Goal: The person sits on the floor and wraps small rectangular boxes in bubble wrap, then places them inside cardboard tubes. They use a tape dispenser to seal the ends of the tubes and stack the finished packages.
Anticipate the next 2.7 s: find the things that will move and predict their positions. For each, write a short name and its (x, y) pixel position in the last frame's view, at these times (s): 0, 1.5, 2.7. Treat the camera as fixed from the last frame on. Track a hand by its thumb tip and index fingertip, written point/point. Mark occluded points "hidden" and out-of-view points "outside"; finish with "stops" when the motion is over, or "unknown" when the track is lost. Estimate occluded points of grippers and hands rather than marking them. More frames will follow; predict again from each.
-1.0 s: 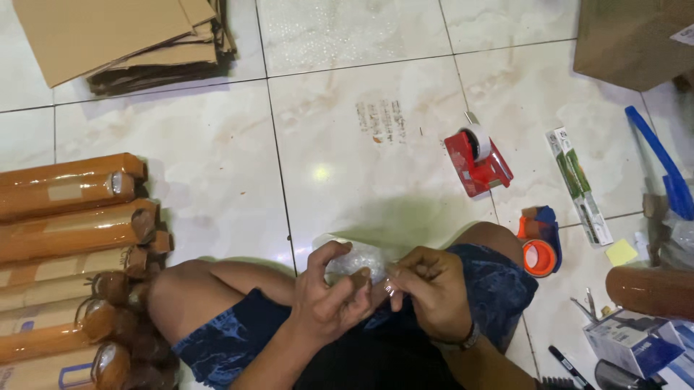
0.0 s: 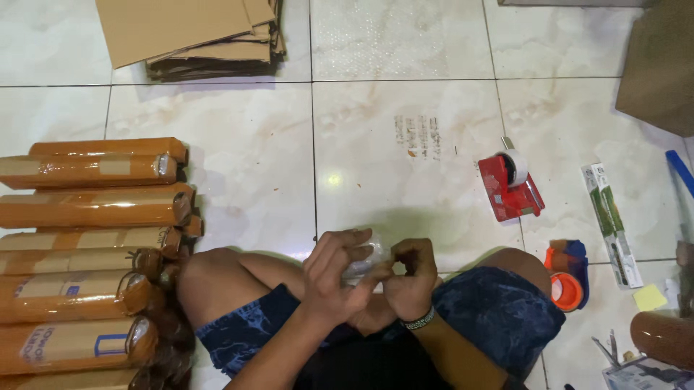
small bubble-wrapped box: (363, 261) (390, 242) (407, 274)
left hand: (383, 264)/(367, 252) (403, 259)/(386, 212) (434, 292)/(414, 254)
right hand: (388, 264)/(398, 254) (522, 225)/(533, 226) (408, 278)/(433, 236)

